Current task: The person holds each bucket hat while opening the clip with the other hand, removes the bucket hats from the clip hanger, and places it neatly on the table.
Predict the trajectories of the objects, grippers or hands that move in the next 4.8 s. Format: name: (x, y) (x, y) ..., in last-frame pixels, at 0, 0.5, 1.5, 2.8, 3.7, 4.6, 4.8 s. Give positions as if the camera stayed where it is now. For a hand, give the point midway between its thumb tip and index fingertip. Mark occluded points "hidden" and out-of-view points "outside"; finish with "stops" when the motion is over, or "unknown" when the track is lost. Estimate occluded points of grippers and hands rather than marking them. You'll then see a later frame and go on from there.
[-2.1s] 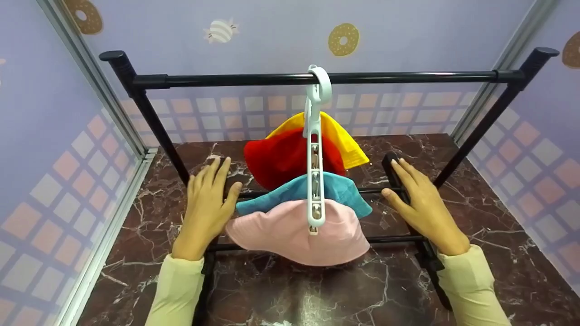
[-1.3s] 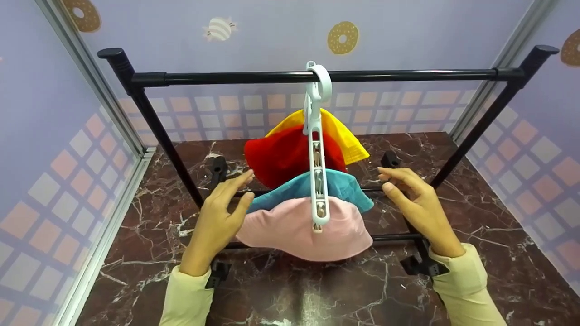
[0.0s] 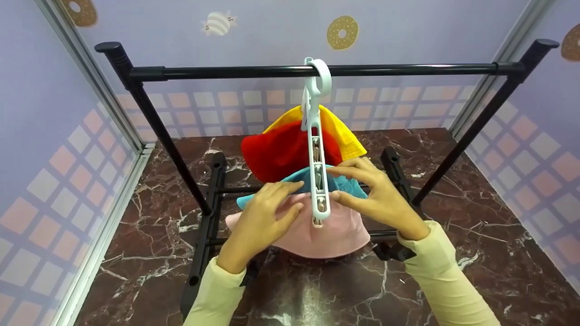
right hand: (327, 180) (318, 183) (315, 182) (317, 179) stops

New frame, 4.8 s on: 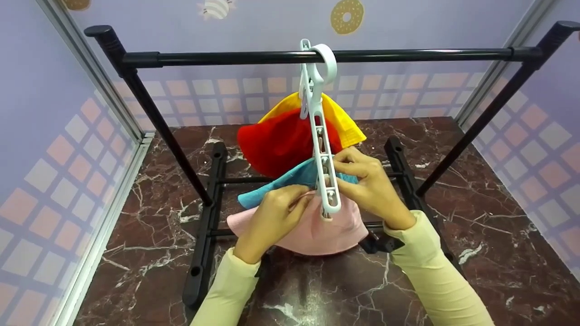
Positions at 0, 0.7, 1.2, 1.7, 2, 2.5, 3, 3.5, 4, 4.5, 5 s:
pink bucket hat: (317, 230) (317, 231) (317, 232) (316, 233) (315, 234) (315, 232) (313, 233) (308, 233) (302, 234) (290, 236) (270, 235)
left hand: (310, 192) (310, 194) (310, 196) (308, 199) (307, 198) (308, 198) (308, 200) (306, 200) (300, 202) (287, 203) (266, 201)
right hand: (321, 168) (322, 171) (321, 172) (321, 174) (322, 173) (324, 175) (325, 179) (332, 176) (337, 175) (340, 175) (347, 174)

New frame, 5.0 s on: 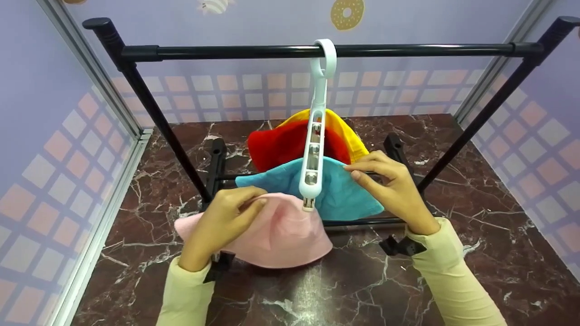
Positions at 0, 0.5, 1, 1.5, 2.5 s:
pink bucket hat: (270, 231) (252, 232) (236, 230) (221, 227) (196, 219)
left hand: (266, 197) (242, 195) (221, 193) (199, 190) (162, 185)

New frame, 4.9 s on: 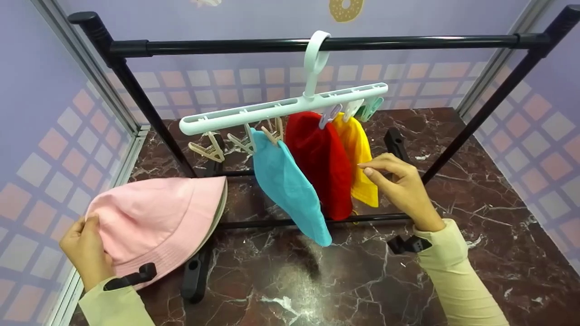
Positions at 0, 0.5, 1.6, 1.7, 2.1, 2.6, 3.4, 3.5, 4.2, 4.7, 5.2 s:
pink bucket hat: (153, 225) (143, 228) (139, 231) (139, 231) (143, 234) (155, 233) (154, 234) (155, 234) (154, 235) (150, 245) (150, 245)
left hand: (98, 208) (91, 228) (81, 246) (81, 245) (90, 243) (107, 236) (112, 242) (109, 242) (103, 240) (102, 222) (178, 196)

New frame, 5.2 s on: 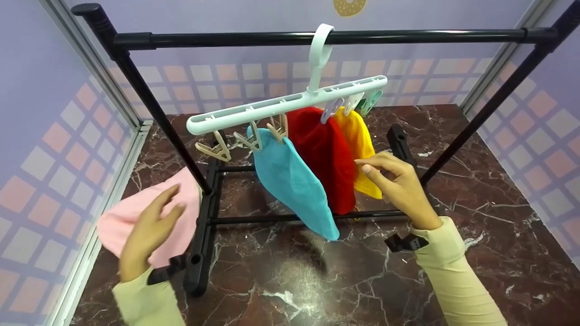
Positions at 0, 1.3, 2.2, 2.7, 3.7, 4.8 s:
blue bucket hat: (293, 181) (293, 181) (293, 181) (298, 185) hidden (322, 192)
white plastic clip hanger: (306, 98) (306, 98) (306, 98) (306, 98) (315, 101) (319, 101)
left hand: (179, 188) (248, 133) (268, 130) (277, 135) unknown
right hand: (357, 163) (332, 146) (316, 137) (307, 134) (302, 134) (311, 136)

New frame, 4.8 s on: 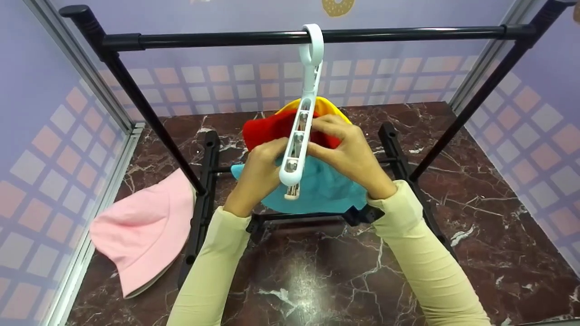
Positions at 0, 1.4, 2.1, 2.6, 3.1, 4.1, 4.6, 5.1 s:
blue bucket hat: (313, 187) (307, 190) (306, 192) (305, 193) (304, 195) (302, 196) stops
left hand: (296, 150) (304, 152) (303, 155) (303, 157) (301, 159) (298, 162) (294, 164) (292, 164)
right hand: (300, 132) (309, 130) (310, 129) (310, 129) (308, 131) (309, 133) (311, 137) (315, 142)

